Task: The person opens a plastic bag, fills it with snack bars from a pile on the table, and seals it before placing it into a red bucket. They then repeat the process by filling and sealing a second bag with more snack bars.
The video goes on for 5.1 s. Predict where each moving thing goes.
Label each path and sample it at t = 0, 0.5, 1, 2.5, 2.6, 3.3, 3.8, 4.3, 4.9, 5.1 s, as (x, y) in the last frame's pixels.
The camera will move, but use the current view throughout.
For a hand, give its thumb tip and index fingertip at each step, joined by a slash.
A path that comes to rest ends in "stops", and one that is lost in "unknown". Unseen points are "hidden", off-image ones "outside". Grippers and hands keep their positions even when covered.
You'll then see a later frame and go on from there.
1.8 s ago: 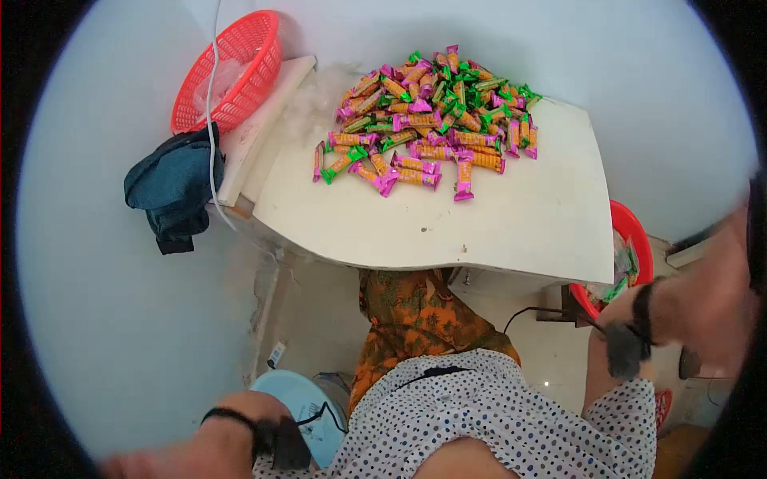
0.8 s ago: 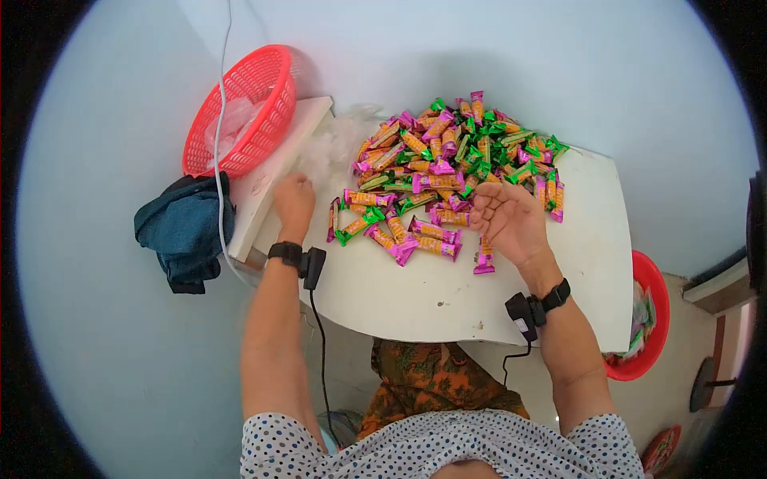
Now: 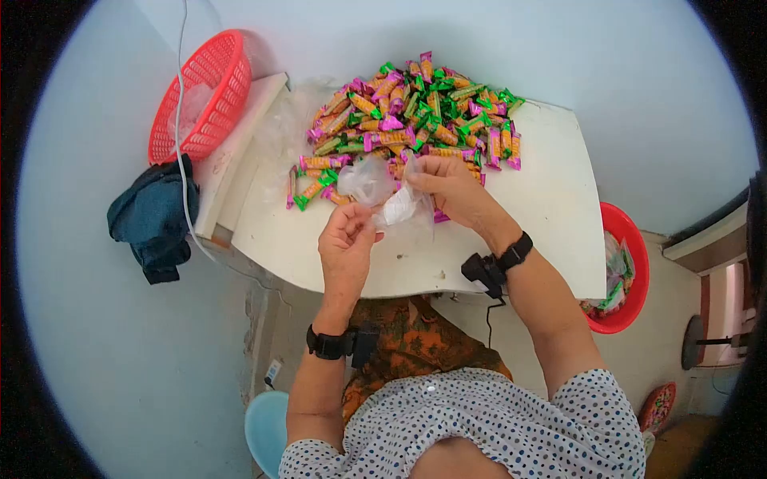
clear zip bag with white label: (405, 206) (416, 203) (422, 194) (407, 202) (404, 209) (401, 243) (405, 229) (399, 228) stops
clear plastic bag: (363, 182) (331, 180) (304, 153) (279, 160) stops
left hand: (371, 223)/(366, 207) (340, 224)/(317, 208) (302, 179)/(296, 177) (386, 201)/(390, 197) (382, 211)/(388, 207) (382, 225)/(389, 232) (381, 236)/(382, 241) (332, 234)/(344, 232) (365, 233)/(384, 242) (367, 225)/(392, 233)
right hand: (409, 170)/(400, 178) (413, 170)/(409, 176) (421, 159)/(419, 164) (414, 179)/(417, 173) (412, 186)/(417, 179) (409, 209)/(413, 199) (405, 204)/(408, 197) (408, 197)/(413, 192) (412, 198)/(408, 191) (409, 198)/(399, 188)

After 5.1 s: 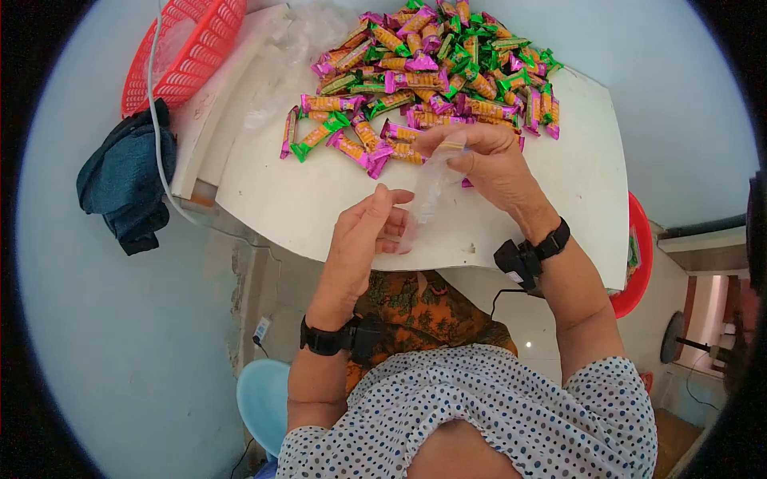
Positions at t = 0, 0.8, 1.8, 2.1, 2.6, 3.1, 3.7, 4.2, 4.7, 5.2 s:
clear zip bag with white label: (431, 192) (442, 167) (403, 191) (393, 179) (379, 167) (361, 184) (344, 211) (339, 221) (323, 218) (334, 213)
left hand: (383, 188)/(408, 197) (452, 237)/(435, 213) (353, 218)/(346, 203) (354, 221)/(349, 198) (343, 204)/(336, 190) (325, 238)/(311, 212) (273, 208)/(279, 212) (279, 203)/(281, 203) (266, 188)/(266, 187) (328, 218)/(309, 209)
right hand: (444, 159)/(432, 145) (454, 139)/(465, 132) (448, 147)/(433, 154) (433, 153)/(408, 139) (424, 180)/(407, 111) (422, 176)/(407, 118) (415, 199)/(386, 150) (419, 210)/(391, 199) (416, 231)/(385, 220) (411, 227)/(390, 217)

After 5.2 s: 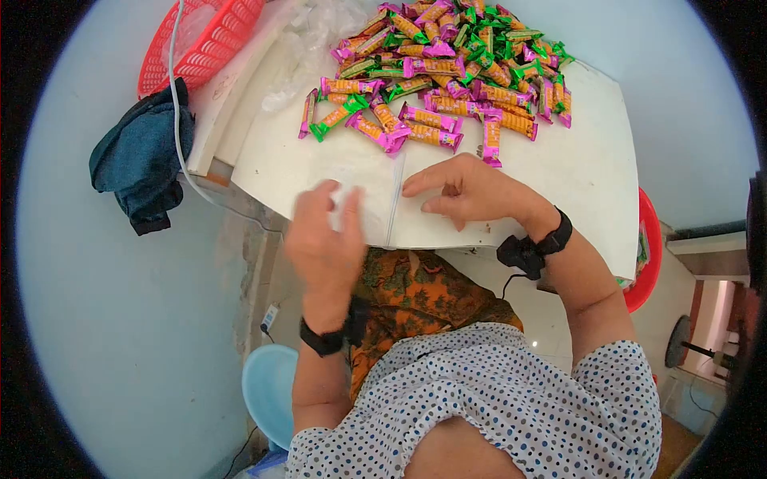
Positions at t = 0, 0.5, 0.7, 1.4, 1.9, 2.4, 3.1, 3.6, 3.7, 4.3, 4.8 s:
clear zip bag with white label: (357, 192) (351, 184) (339, 179) (333, 171) (334, 164) (334, 169) (328, 168) stops
pink and orange snack bar: (491, 138) (488, 141) (481, 146) (392, 177) (394, 167) (366, 173) (341, 203) (331, 212) stops
pink and orange snack bar: (430, 134) (430, 134) (430, 134) (430, 134) (430, 134) (430, 134) (430, 134) (430, 134) (427, 137) (419, 168) (393, 179)
left hand: (352, 194)/(333, 186) (382, 206)/(372, 199) (365, 195)/(359, 194) (365, 179)/(357, 176) (368, 173)/(359, 170) (371, 178)/(363, 172) (363, 185)/(355, 180) stops
right hand: (432, 207)/(411, 197) (480, 170)/(483, 145) (474, 178)/(472, 149) (419, 172)/(402, 164) (431, 155)/(424, 146) (410, 171)/(397, 159) (378, 195)/(371, 195) (426, 147)/(421, 126) (441, 155)/(439, 133) (441, 172)/(433, 154) (385, 196)/(372, 176)

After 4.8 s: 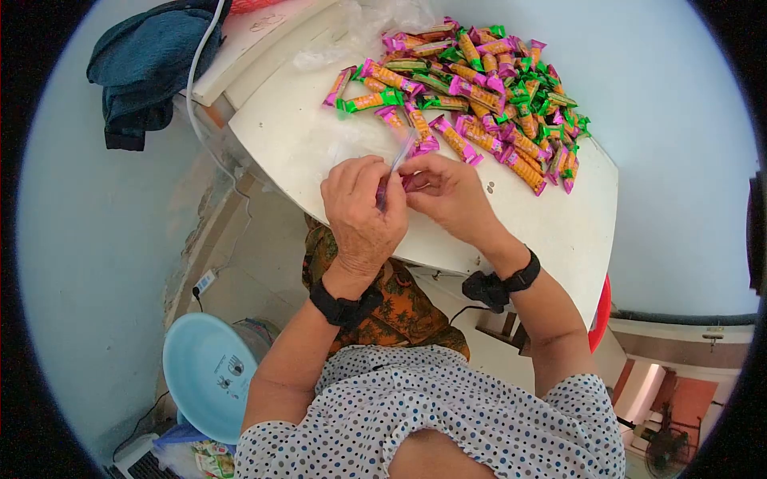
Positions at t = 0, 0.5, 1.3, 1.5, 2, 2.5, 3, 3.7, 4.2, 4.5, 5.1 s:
clear zip bag with white label: (357, 151) (356, 150) (356, 150) (357, 151) (362, 149) (371, 149) (374, 150) (371, 150) (369, 142) (375, 140) (387, 144)
pink and orange snack bar: (457, 140) (457, 140) (421, 172) (400, 159) (387, 152) (397, 158) (397, 159) (400, 160) (404, 157) (406, 155) (411, 152)
pink and orange snack bar: (421, 125) (421, 125) (421, 125) (421, 125) (417, 123) (423, 126) (448, 129) (471, 180) (427, 173) (412, 163) hidden
left hand: (391, 176)/(385, 168) (391, 176)/(388, 168) (393, 178)/(389, 168) (396, 179)/(392, 169) (397, 178)/(396, 169) (396, 183)/(396, 179) (403, 185)/(398, 179) (402, 179)/(396, 167) (404, 175)/(397, 166) (411, 181)/(405, 167) (425, 199)/(419, 169)
right hand: (404, 198)/(398, 174) (463, 165)/(472, 151) (444, 180)/(444, 186) (422, 167)/(419, 168) (437, 154)/(431, 129) (433, 165)/(426, 134) (440, 159)/(447, 137) (499, 176)/(484, 173) (441, 177)/(432, 161) (424, 170)/(426, 146) (442, 165)/(444, 163)

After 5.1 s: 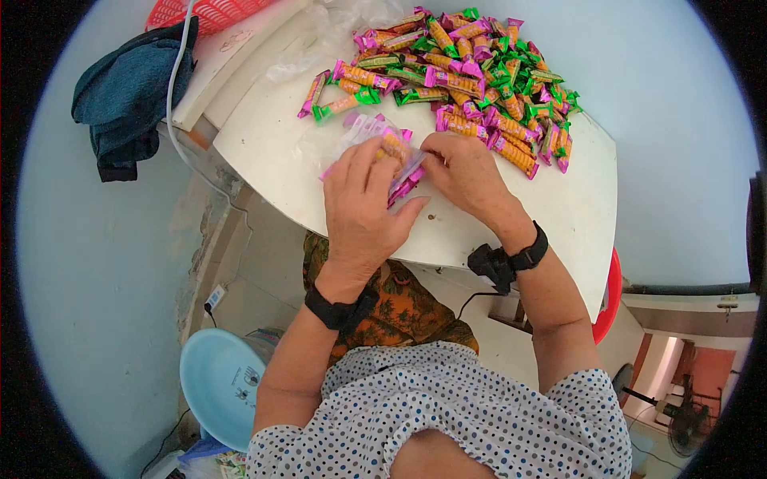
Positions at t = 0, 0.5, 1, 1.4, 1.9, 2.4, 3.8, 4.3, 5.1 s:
clear zip bag with white label: (366, 144) (371, 156) (374, 161) (367, 166) (362, 170) (358, 163) (356, 166) (360, 162) (358, 176)
pink and orange snack bar: (400, 187) (384, 174) (381, 176) hidden hidden hidden hidden hidden (353, 186)
pink and orange snack bar: (393, 148) (398, 165) (402, 172) hidden hidden hidden hidden hidden (380, 175)
left hand: (411, 195)/(398, 166) (390, 203)/(394, 185) (396, 209)/(395, 185) (393, 204)/(395, 187) (397, 207)/(399, 191) (409, 193)/(410, 163) (397, 193)/(396, 181) (386, 197)/(379, 179) (356, 215)/(357, 197)
right hand: (425, 157)/(429, 155) (432, 171)/(415, 159) (424, 193)/(401, 157) (421, 183)/(398, 166) (420, 183)/(395, 161) (424, 177)/(404, 163) (423, 189)/(413, 183) (422, 195)/(411, 175) (418, 193)/(398, 169)

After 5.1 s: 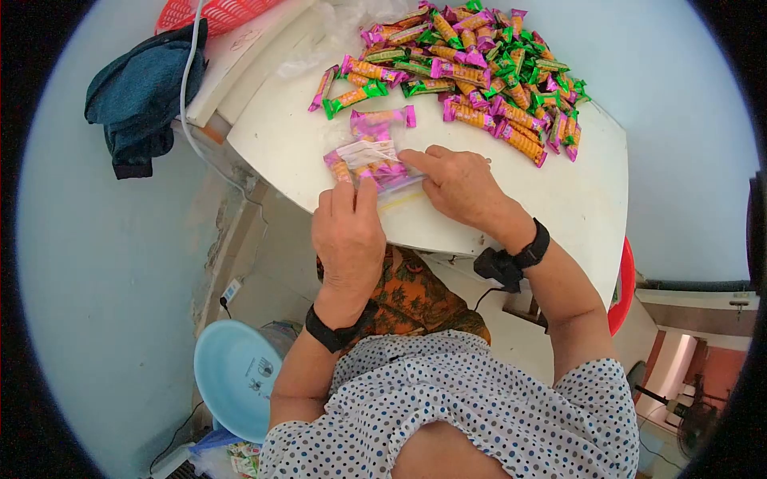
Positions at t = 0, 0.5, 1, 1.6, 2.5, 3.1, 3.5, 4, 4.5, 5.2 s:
clear zip bag with white label: (369, 163) (366, 161) (369, 162) (370, 158) (381, 158) (377, 152) (374, 159) (363, 175) (362, 179) (357, 186)
pink and orange snack bar: (342, 172) (340, 173) (339, 170) (341, 161) hidden hidden hidden (337, 186) (336, 194) (334, 202)
pink and orange snack bar: (382, 119) (382, 119) (382, 119) (382, 119) (382, 119) (382, 119) (382, 119) (390, 112) (493, 211) (412, 222)
left hand: (368, 200)/(368, 182) (369, 213)/(364, 197) (354, 206)/(360, 194) (356, 199)/(361, 192) (377, 196)/(383, 150) (389, 199)/(390, 157) (385, 198)/(385, 158) (385, 220)/(375, 211) (384, 220)/(380, 228) (396, 224)/(390, 225)
right hand: (428, 179)/(408, 155) (415, 186)/(403, 152) (414, 184)/(401, 158) (419, 184)/(402, 153) (420, 180)/(397, 140) (415, 170)/(398, 138) (441, 121)/(423, 99) (417, 121)/(413, 104) (507, 239)/(514, 222) (413, 231)/(413, 213)

